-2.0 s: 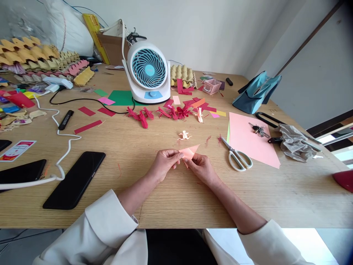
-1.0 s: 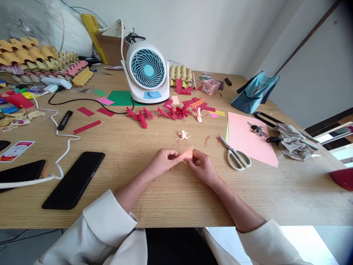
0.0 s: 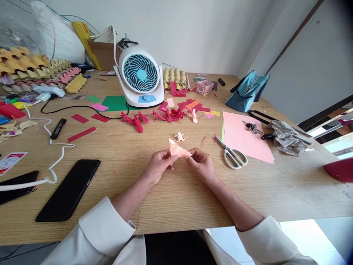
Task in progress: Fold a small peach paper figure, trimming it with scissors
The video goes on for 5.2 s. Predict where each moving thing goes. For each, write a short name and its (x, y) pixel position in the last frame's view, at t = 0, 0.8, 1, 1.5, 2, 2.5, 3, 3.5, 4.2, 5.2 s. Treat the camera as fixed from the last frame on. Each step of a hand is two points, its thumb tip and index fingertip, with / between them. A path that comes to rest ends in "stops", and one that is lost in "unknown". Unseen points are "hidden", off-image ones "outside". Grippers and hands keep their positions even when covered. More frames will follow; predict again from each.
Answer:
peach folded paper: (178, 149) (178, 151) (180, 152) (181, 151) (182, 151) (182, 151) (182, 153) stops
right hand: (184, 157)/(187, 158) (184, 156)/(187, 159) (181, 158)/(186, 161) (183, 157)/(188, 160) (181, 159)/(186, 164) (180, 159)/(186, 164) (179, 160)/(185, 166) (179, 162)/(184, 166) stops

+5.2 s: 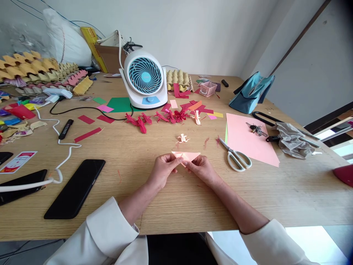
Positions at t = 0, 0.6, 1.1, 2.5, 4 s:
left hand: (185, 158)/(181, 164) (178, 152)/(172, 157) (184, 157)/(182, 163) (182, 154)/(182, 158) (185, 158)/(181, 162)

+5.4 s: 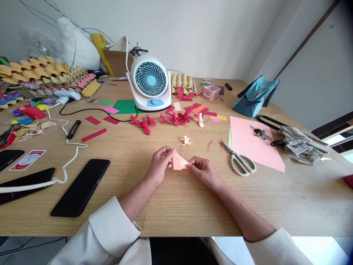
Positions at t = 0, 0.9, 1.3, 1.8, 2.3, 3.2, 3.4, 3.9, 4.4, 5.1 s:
peach folded paper: (179, 162) (188, 157) (184, 155) (182, 156) (178, 155) (174, 152) (173, 153) (173, 156) stops
white-handled scissors: (237, 158) (237, 158) (237, 158) (237, 158) (237, 158) (235, 156) (235, 154) (197, 162) (190, 168) (189, 172)
left hand: (177, 149)/(174, 156) (187, 161)/(183, 164) (182, 155)/(178, 157) (180, 153)/(177, 157) (177, 151)/(174, 154) (172, 147)/(168, 151) (171, 148)/(168, 151) (171, 150)/(168, 152) (173, 149)/(170, 152) (171, 150)/(167, 154)
right hand: (186, 164)/(190, 169) (184, 166)/(189, 171) (185, 166)/(191, 171) (184, 168)/(193, 172) (194, 161)/(200, 168) (235, 160)/(240, 161) (234, 157)/(239, 160) (194, 164)/(195, 169) (187, 169)/(189, 176) (186, 173)/(190, 182)

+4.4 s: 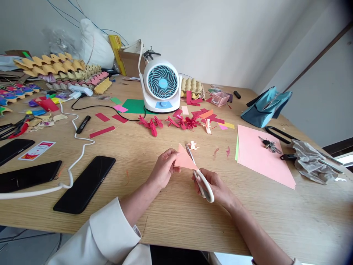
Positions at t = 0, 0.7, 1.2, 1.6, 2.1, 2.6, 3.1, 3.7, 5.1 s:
left hand: (182, 154)/(178, 156) (179, 154)/(175, 158) stops
right hand: (195, 176)/(195, 183) (194, 180)/(197, 190) stops

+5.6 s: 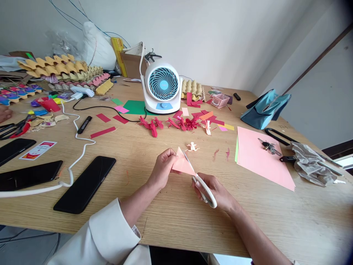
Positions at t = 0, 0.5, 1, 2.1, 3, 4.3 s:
peach folded paper: (182, 163) (184, 166) (184, 166) (184, 160) (193, 168) (192, 162)
white-handled scissors: (200, 181) (200, 181) (200, 180) (215, 161) (242, 166) (242, 166)
left hand: (179, 158)/(174, 161) (182, 160)/(176, 164) (181, 160)/(177, 163) (182, 155)/(178, 159) (191, 164)/(186, 167) (190, 161)/(186, 164)
right hand: (194, 181)/(197, 191) (192, 181)/(199, 190) (192, 180)/(198, 190) (212, 167)/(216, 170) (196, 169)/(195, 170) (191, 174)/(196, 180)

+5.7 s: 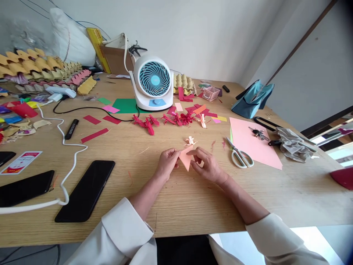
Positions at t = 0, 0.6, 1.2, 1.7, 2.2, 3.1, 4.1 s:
peach folded paper: (186, 157) (185, 157) (186, 156) (191, 161) (190, 160) (191, 160) (188, 176)
left hand: (181, 152)/(179, 159) (179, 152)/(177, 158) (181, 154)/(178, 160) (189, 150)/(189, 156) (191, 158)/(191, 152) (187, 154)/(185, 154) (182, 164)/(187, 167)
right hand: (193, 161)/(188, 157) (190, 171)/(187, 163) (192, 166)/(187, 163) (197, 159)/(194, 160) (196, 162)/(195, 161) (194, 158)/(195, 154) (192, 171)/(193, 171)

